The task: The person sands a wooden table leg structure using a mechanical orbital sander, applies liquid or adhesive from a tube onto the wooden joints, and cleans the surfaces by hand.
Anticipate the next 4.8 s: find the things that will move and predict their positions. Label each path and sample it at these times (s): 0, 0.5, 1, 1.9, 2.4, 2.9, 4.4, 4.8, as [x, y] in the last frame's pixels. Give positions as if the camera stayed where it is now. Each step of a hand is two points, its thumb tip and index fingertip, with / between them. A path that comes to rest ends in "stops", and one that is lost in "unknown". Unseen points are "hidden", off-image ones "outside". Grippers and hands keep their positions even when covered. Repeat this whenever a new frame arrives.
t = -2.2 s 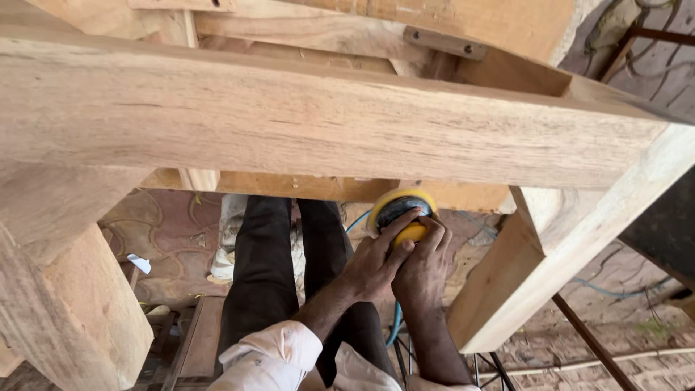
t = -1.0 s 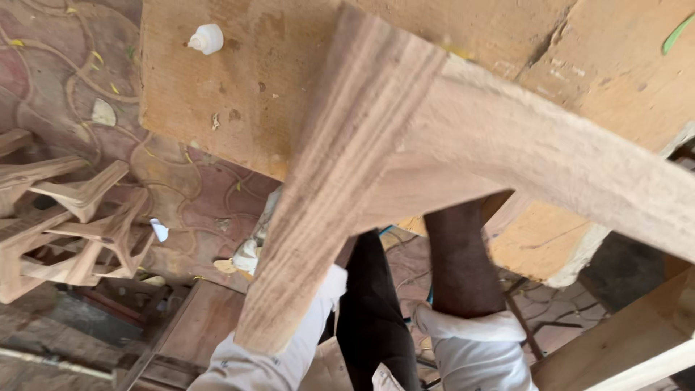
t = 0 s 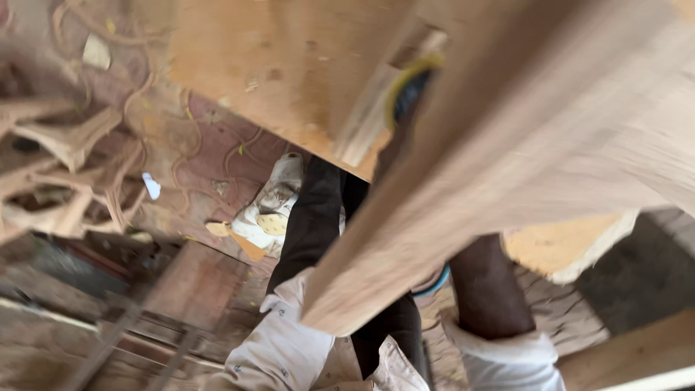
yellow and black orbital sander: [413, 96] [361, 145] [358, 169] [379, 192] [363, 203] [411, 81] [503, 225] [442, 242]
left hand: [434, 148]/[435, 108] [351, 182]/[360, 137] [348, 207]/[363, 164] [366, 236]/[376, 192] [353, 350]/[357, 257] [350, 306]/[302, 239] [365, 308]/[320, 242] [161, 254]/[171, 196]
right hand: [437, 140]/[459, 113] [361, 189]/[381, 155] [351, 192]/[377, 161] [373, 213]/[411, 195] [415, 198]/[452, 192] [436, 196]/[466, 195] [478, 224]/[520, 230] [424, 242]/[458, 248]

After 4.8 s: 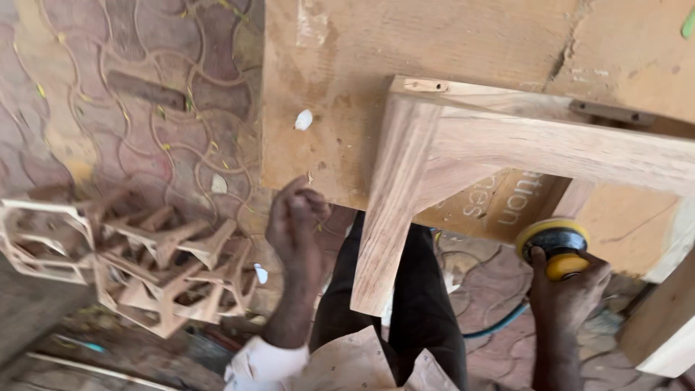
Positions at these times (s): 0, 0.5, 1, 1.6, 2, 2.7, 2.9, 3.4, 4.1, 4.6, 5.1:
yellow and black orbital sander: [556, 251] [472, 260] [479, 262] [480, 260] [482, 260] [487, 259] [485, 259] [474, 214] [409, 167] hidden hidden
small white glue bottle: [304, 119] [304, 119] [300, 185] [350, 128] [351, 127] [354, 118] [352, 109] [249, 115] [164, 196] [214, 222] [257, 231]
left hand: [297, 192]/[304, 171] [328, 122]/[295, 105] [293, 192]/[278, 159] [356, 161]/[332, 121] [356, 162]/[333, 119] [357, 156]/[334, 111] [354, 154]/[332, 100] [236, 130]/[256, 88] [165, 203]/[169, 184] [212, 219]/[211, 217] [256, 225]/[251, 224]
right hand: [533, 252]/[580, 258] [467, 263]/[508, 251] [465, 266]/[503, 255] [464, 268]/[502, 254] [465, 270]/[503, 255] [470, 270]/[508, 254] [468, 269]/[506, 254] [461, 227]/[493, 204] [484, 203]/[514, 169] [338, 257]/[349, 230] [313, 167]/[307, 143]

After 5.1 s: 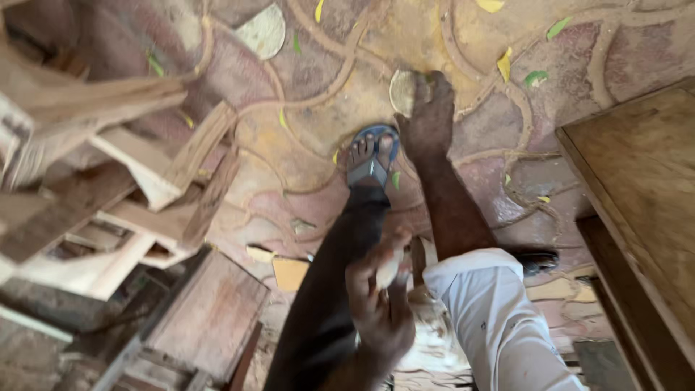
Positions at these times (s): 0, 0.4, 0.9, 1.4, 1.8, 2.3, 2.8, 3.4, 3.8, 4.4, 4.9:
small white glue bottle: [388, 270] [387, 252] outside outside hidden hidden hidden hidden hidden hidden outside
worn round sandpaper disc: [406, 92] [408, 109] outside outside hidden hidden hidden outside outside outside outside
left hand: [403, 266]/[390, 256] [402, 251]/[389, 245] outside outside unknown
right hand: [400, 114]/[428, 74] [417, 112]/[420, 106] outside outside unknown

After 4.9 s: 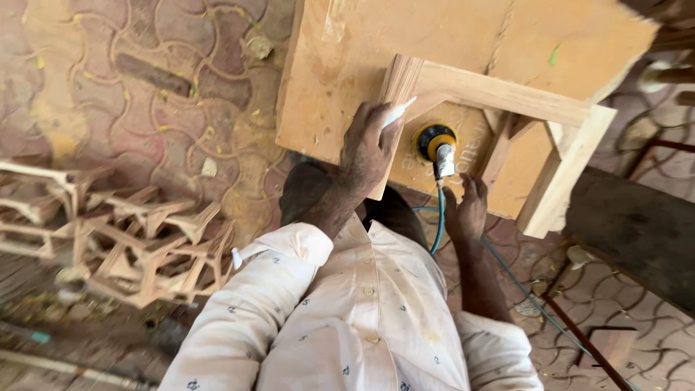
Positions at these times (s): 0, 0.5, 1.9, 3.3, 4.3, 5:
yellow and black orbital sander: [438, 144] [438, 144] [438, 144] [435, 129] [461, 141] [318, 89]
small white glue bottle: [394, 113] [396, 103] [401, 84] [398, 106] [379, 129] [335, 148]
left hand: [398, 121]/[395, 108] [396, 116]/[392, 99] [395, 97]/[393, 79] [389, 128]/[390, 103] [379, 140]/[372, 126] [342, 141]/[333, 139]
right hand: [446, 188]/[462, 173] [444, 186]/[459, 170] [442, 189]/[457, 173] [423, 160]/[450, 130] [456, 172]/[494, 154] [369, 103]/[388, 43]

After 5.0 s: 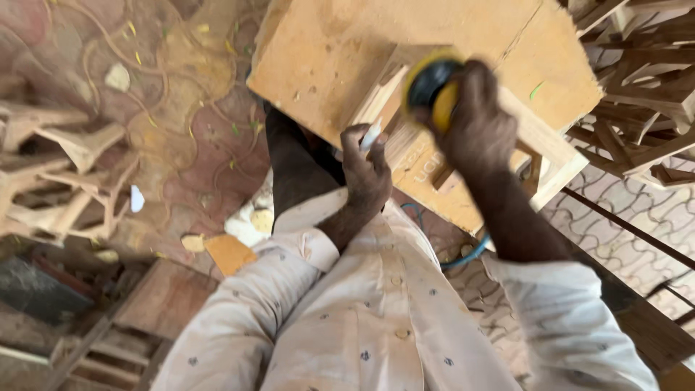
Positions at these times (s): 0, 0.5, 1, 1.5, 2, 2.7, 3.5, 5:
yellow and black orbital sander: [441, 92] [495, 95] [489, 89] [452, 95] [453, 60] [466, 41] [487, 86] [527, 264]
small white glue bottle: [370, 136] [375, 136] [376, 134] [372, 133] [370, 130] [372, 139] [378, 139] [523, 166]
left hand: [382, 132]/[370, 125] [385, 137]/[372, 130] [386, 137]/[373, 129] [386, 132]/[372, 126] [380, 133]/[367, 126] [381, 135]/[368, 127] [388, 138]/[374, 128] [517, 175]/[522, 161]
right hand: [423, 104]/[475, 56] [466, 112]/[520, 73] [462, 107]/[516, 64] [433, 112]/[484, 60] [429, 89]/[478, 29] [445, 58]/[498, 9] [462, 101]/[524, 57] [495, 254]/[539, 261]

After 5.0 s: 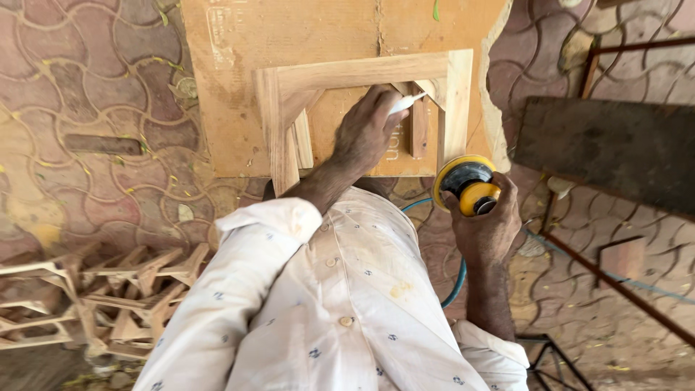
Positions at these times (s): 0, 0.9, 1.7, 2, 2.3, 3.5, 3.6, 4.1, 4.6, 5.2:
yellow and black orbital sander: [470, 188] [471, 188] [476, 187] [453, 109] [400, 55] [444, 106] [447, 126] [436, 74] [471, 197] [488, 227]
small white glue bottle: [403, 103] [404, 84] [437, 81] [317, 113] [285, 153] [298, 150] [296, 153] [291, 153] [374, 107] [420, 100]
left hand: [404, 113]/[399, 99] [387, 102]/[396, 83] [421, 93]/[428, 77] [327, 118]/[318, 110] [289, 154]/[277, 143] [301, 154]/[290, 144] [299, 155]/[289, 144] [297, 157]/[285, 148] [377, 116]/[369, 102] [408, 114]/[410, 96]
right hand: [444, 194]/[495, 175] [441, 196]/[495, 173] [449, 195]/[498, 175] [432, 124]/[477, 91] [382, 76]/[427, 14] [428, 117]/[488, 64] [430, 135]/[490, 81] [417, 89]/[473, 36] [441, 203]/[493, 189] [461, 229]/[506, 225]

